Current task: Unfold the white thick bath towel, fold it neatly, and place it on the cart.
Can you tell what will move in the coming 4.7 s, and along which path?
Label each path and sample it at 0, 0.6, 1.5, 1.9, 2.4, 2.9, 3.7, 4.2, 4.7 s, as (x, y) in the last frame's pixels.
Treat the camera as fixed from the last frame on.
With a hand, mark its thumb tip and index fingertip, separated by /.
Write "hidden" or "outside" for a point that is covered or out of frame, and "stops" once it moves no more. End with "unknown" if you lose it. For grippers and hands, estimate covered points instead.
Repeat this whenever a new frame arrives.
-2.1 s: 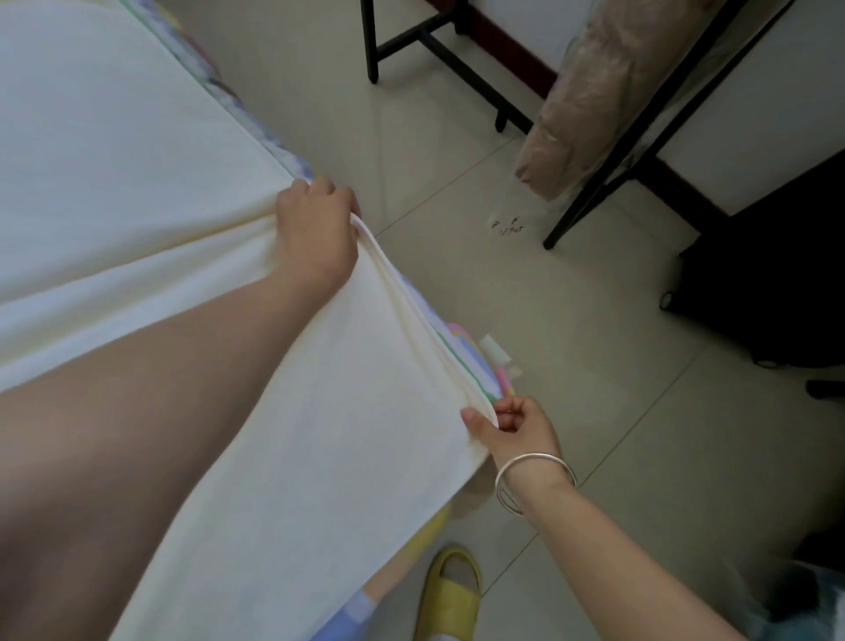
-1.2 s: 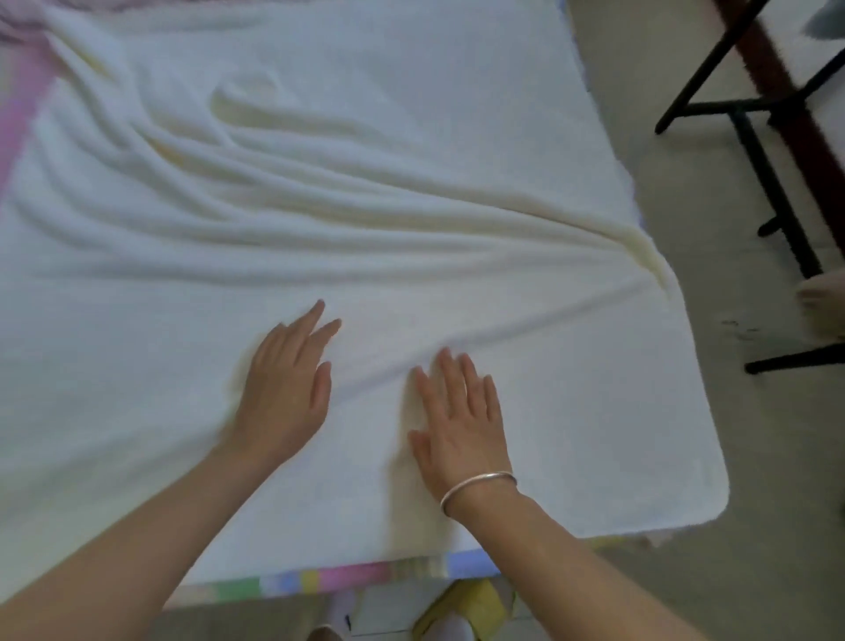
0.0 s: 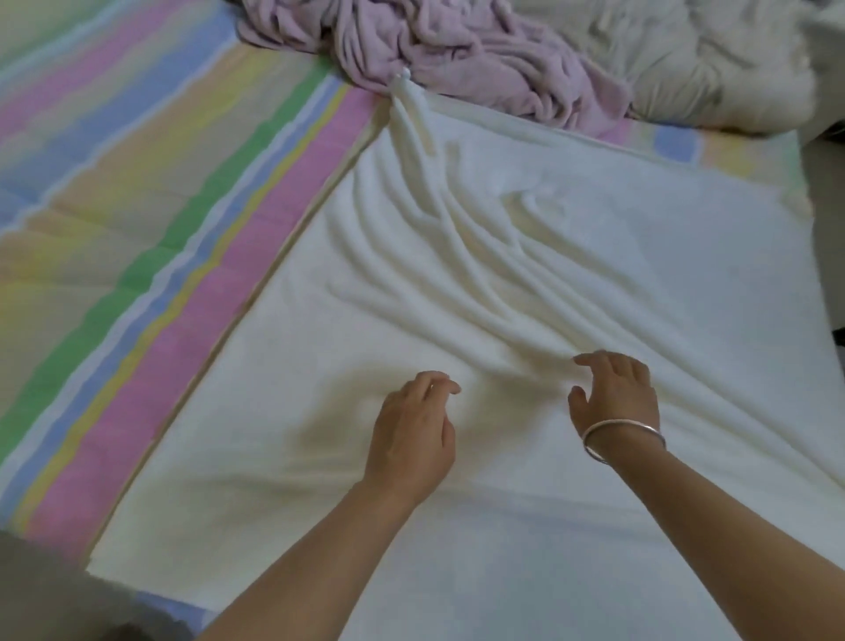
white thick bath towel: (528, 317) (585, 335) (610, 286) (624, 286) (664, 285) (655, 201) (684, 272) (692, 278) (682, 299)
left hand: (435, 413)/(457, 389) (653, 342)/(640, 329) (662, 248)/(662, 231) (630, 202)/(618, 192) (648, 212)/(644, 199) (676, 175)/(682, 167) (689, 167)/(678, 171) (684, 180)/(677, 167) (810, 336)/(815, 325)
right hand: (578, 385)/(579, 356) (706, 336)/(702, 357) (757, 240)/(746, 244) (668, 235)/(666, 241) (712, 206)/(728, 207) (784, 195)/(790, 193) (769, 200)/(777, 209) (785, 206)/(800, 227) (813, 317)/(810, 323)

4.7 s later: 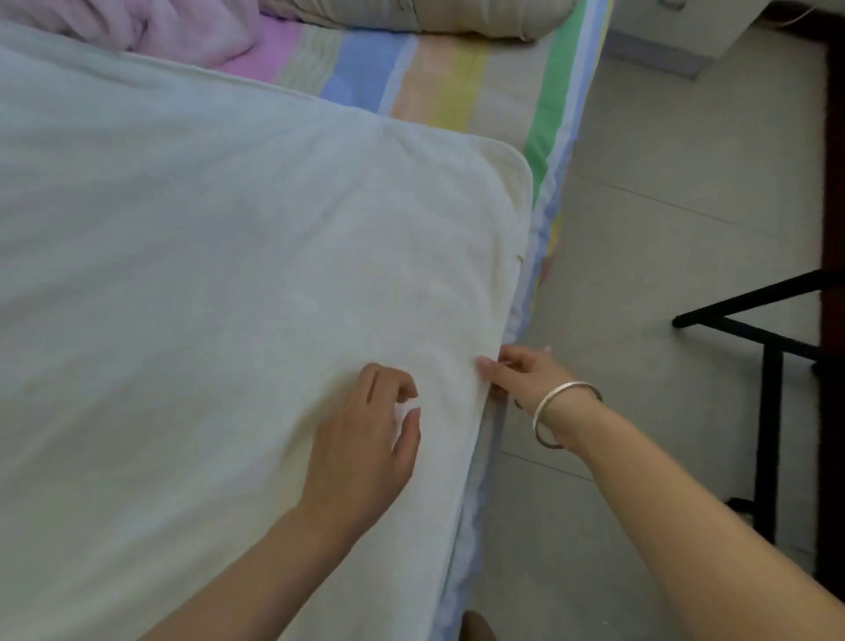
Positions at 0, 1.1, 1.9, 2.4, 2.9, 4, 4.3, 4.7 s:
white thick bath towel: (211, 357) (25, 593) outside outside outside outside outside (2, 209)
left hand: (410, 412)/(413, 397) outside outside outside outside outside outside outside
right hand: (480, 360)/(477, 368) outside outside outside outside outside outside outside

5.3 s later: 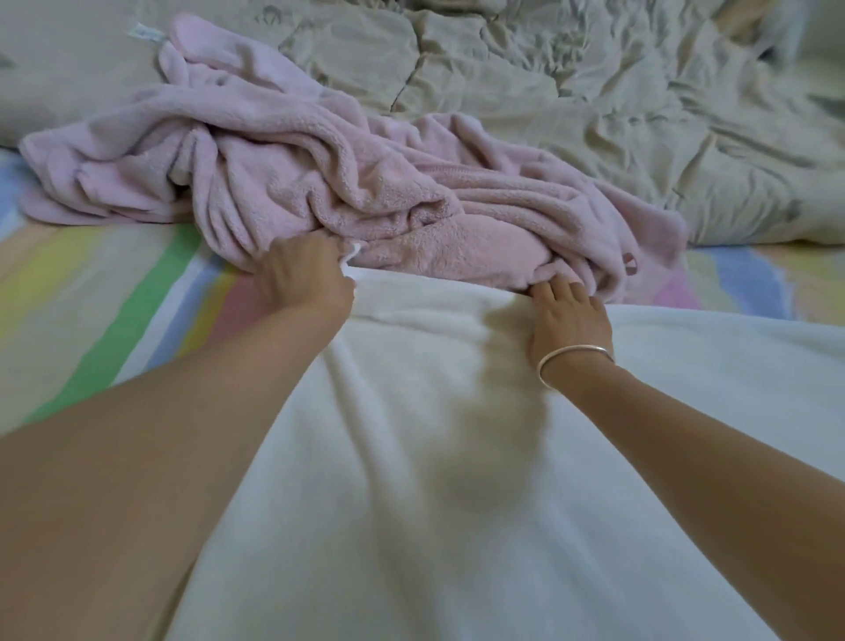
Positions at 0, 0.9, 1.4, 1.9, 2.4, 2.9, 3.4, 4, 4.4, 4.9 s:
white thick bath towel: (502, 489) outside outside outside outside outside outside outside outside outside
left hand: (349, 271)/(332, 254) outside outside outside outside outside unknown
right hand: (544, 318)/(541, 283) outside outside outside outside outside outside outside outside outside

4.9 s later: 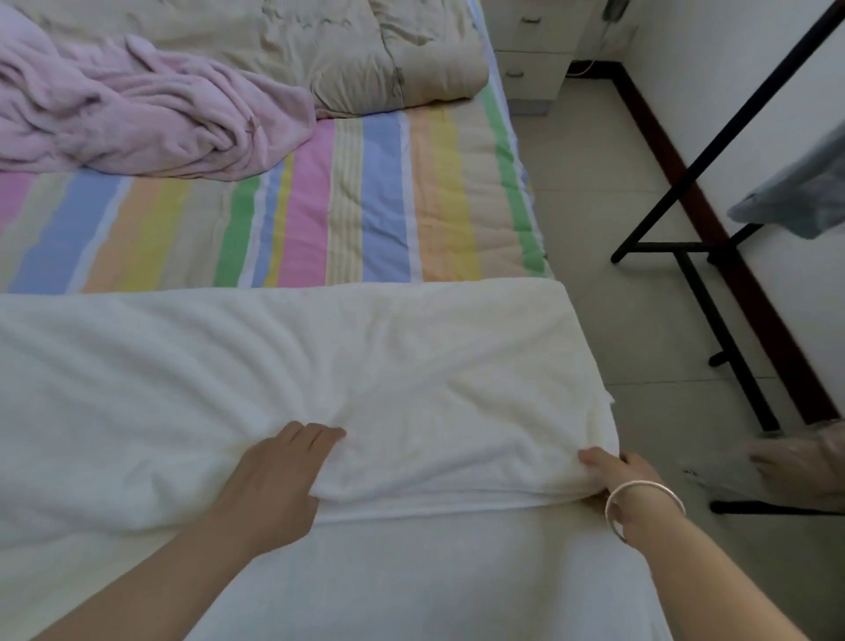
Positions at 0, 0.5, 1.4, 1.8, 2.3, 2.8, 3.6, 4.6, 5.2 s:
white thick bath towel: (304, 463) (340, 443) (340, 464) (302, 483) (240, 501) (119, 522) (88, 557) (123, 435) (167, 434)
left hand: (293, 508)/(336, 441) (397, 486)/(430, 419) (385, 477)/(442, 409) (422, 509)/(430, 457) outside outside outside outside outside/(2, 424)
right hand: (583, 453)/(594, 457) (554, 287)/(559, 311) (592, 411)/(608, 394) (486, 477)/(499, 428) (147, 590)/(142, 520) (5, 544)/(43, 472) outside (55, 391)/(81, 344) (65, 472)/(123, 424)

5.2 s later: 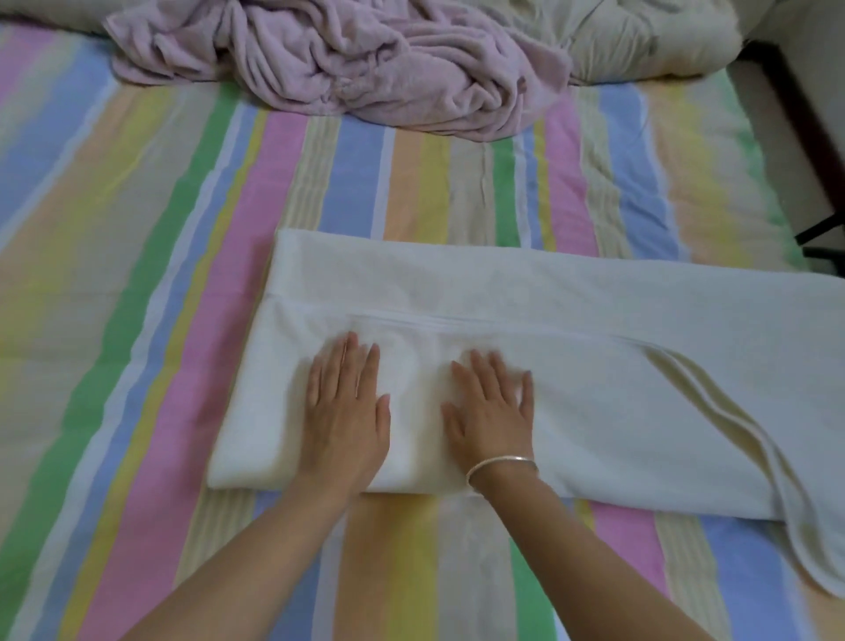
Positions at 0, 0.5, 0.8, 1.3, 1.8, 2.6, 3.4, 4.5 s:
white thick bath towel: (541, 383) (617, 381) (673, 387) (687, 388) (719, 380) (700, 383) (510, 372) (493, 373)
left hand: (381, 396)/(369, 354) (708, 401)/(714, 403) (689, 377)/(692, 340) (777, 345)/(752, 325) (801, 326)/(796, 323) outside (566, 377)/(576, 392) (386, 382)/(384, 369)
right hand: (448, 405)/(459, 368) (767, 450)/(754, 433) outside outside outside outside (628, 395)/(607, 364) (542, 419)/(554, 363)

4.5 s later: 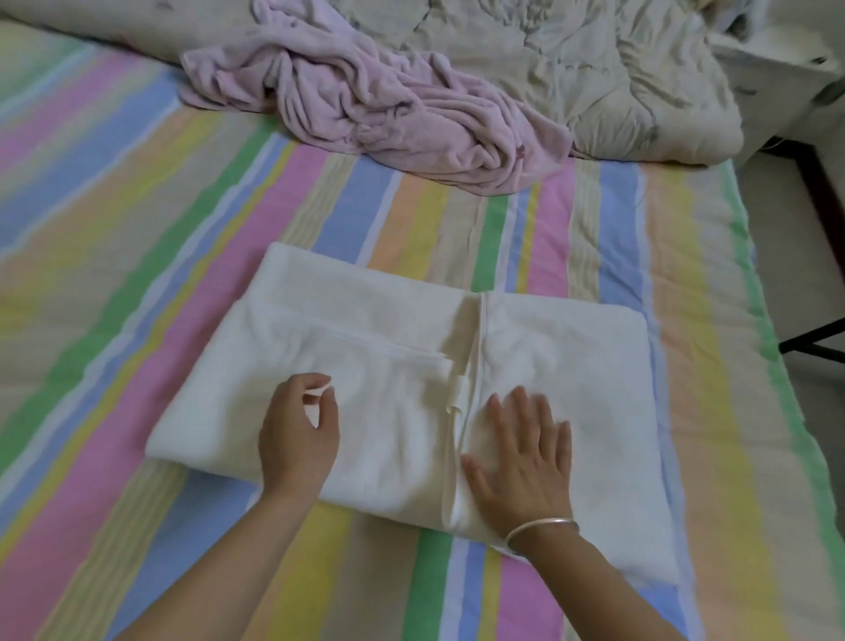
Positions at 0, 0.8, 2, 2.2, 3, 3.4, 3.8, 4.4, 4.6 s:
white thick bath towel: (429, 403) (470, 411) (583, 432) (583, 427) (489, 405) (479, 397) (434, 460) outside outside
left hand: (327, 392)/(328, 379) (359, 363)/(322, 346) (572, 427)/(485, 364) (571, 437)/(474, 358) (425, 421)/(400, 370) (413, 402)/(361, 404) (364, 474)/(321, 477) outside outside
right hand: (466, 456)/(494, 405) (435, 451)/(468, 403) (670, 422)/(662, 434) (664, 412)/(636, 432) (480, 495)/(478, 533) (538, 410)/(611, 398) (490, 467)/(544, 447) outside outside

